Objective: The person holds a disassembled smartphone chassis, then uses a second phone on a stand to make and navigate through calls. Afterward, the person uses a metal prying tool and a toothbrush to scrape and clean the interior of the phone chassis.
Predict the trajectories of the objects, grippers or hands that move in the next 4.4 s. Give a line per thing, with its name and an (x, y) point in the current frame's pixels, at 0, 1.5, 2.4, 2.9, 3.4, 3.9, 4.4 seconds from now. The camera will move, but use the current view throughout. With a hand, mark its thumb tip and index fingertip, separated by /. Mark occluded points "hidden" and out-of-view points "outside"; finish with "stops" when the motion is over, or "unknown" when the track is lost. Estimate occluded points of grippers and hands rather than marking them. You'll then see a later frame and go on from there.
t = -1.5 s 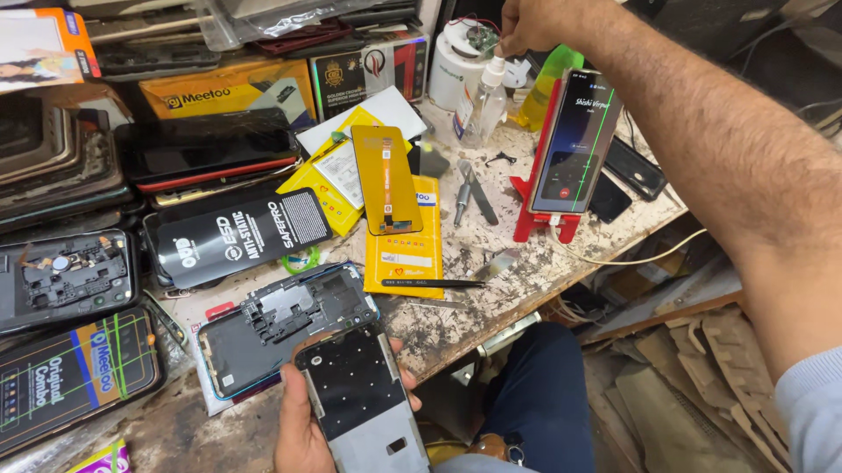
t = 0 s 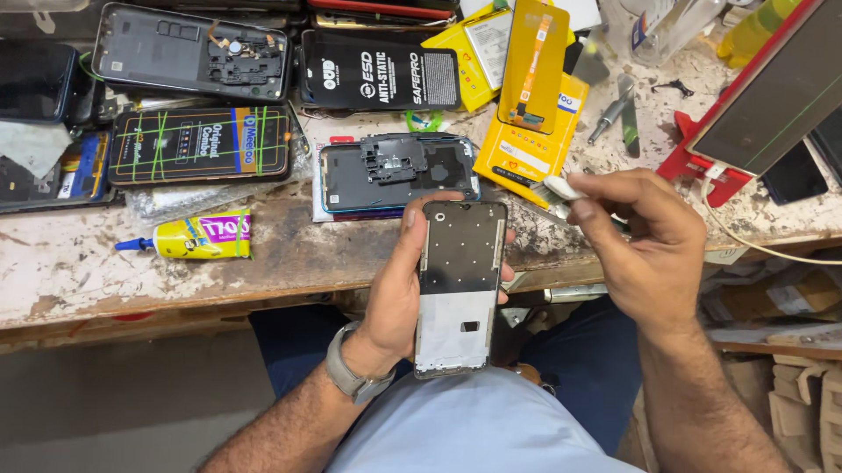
white and green toothbrush: (618, 223) (565, 236) (550, 266) (575, 253) (519, 288) (546, 272) (490, 286)
left hand: (412, 212)/(464, 202) (411, 221)/(464, 203) (413, 222)/(464, 202) stops
right hand: (577, 205)/(578, 180) (529, 224)/(525, 194) (514, 272)/(501, 255) (535, 248)/(536, 229) (492, 245)/(494, 215) (516, 221)/(524, 196) (471, 240)/(484, 218)

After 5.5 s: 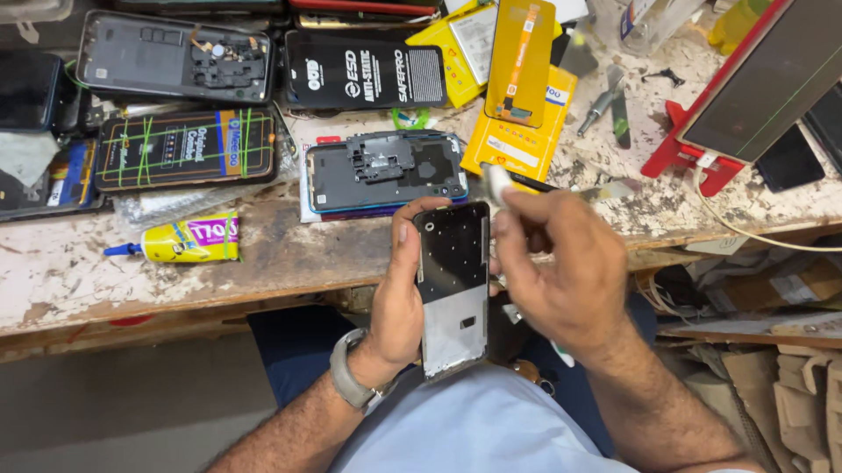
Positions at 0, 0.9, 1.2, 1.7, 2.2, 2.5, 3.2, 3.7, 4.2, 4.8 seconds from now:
white and green toothbrush: (529, 265) (512, 277) (512, 282) (529, 269) (557, 284) (531, 303) (535, 286) (515, 293) stops
right hand: (495, 222)/(503, 201) (489, 228)/(501, 205) (490, 230)/(502, 208) (497, 221)/(508, 200) (538, 231)/(553, 210) (501, 247)/(510, 229) (506, 227)/(517, 205) (475, 242)/(484, 220) (488, 250)/(496, 226) (483, 245)/(496, 221)

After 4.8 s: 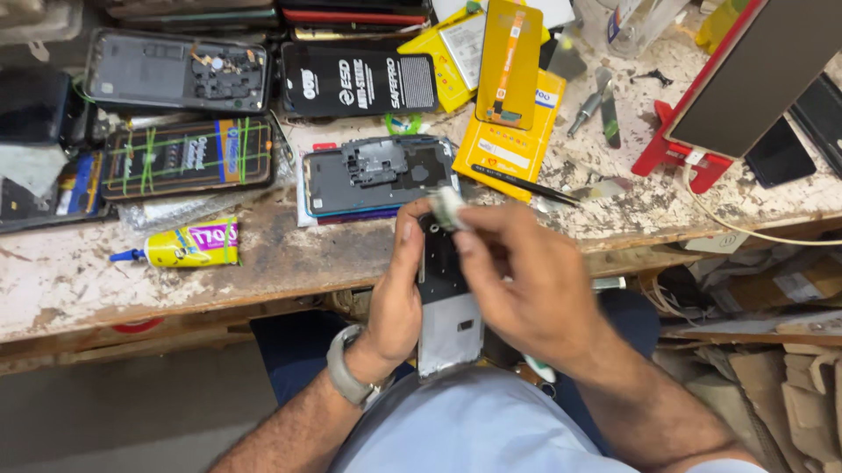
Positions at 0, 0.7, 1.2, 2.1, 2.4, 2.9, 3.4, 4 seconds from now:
black and silver phone chassis: (449, 292) (447, 280) (453, 293) (442, 289) (442, 285) (438, 273) (432, 269) (429, 271)
white and green toothbrush: (496, 285) (556, 262) (523, 291) (538, 267) (565, 243) (791, 204) (787, 213) (797, 225)
left hand: (404, 220)/(446, 200) (392, 212)/(441, 195) (399, 222)/(447, 202) (388, 213)/(442, 199) (385, 208)/(440, 192) (379, 202)/(437, 188) (374, 199)/(429, 186) (369, 199)/(417, 184)
right hand: (466, 237)/(478, 214) (540, 202)/(555, 186) (493, 246)/(500, 225) (512, 220)/(525, 198) (551, 214)/(566, 174) (783, 163)/(820, 119) (784, 170)/(804, 135) (784, 188)/(800, 159)

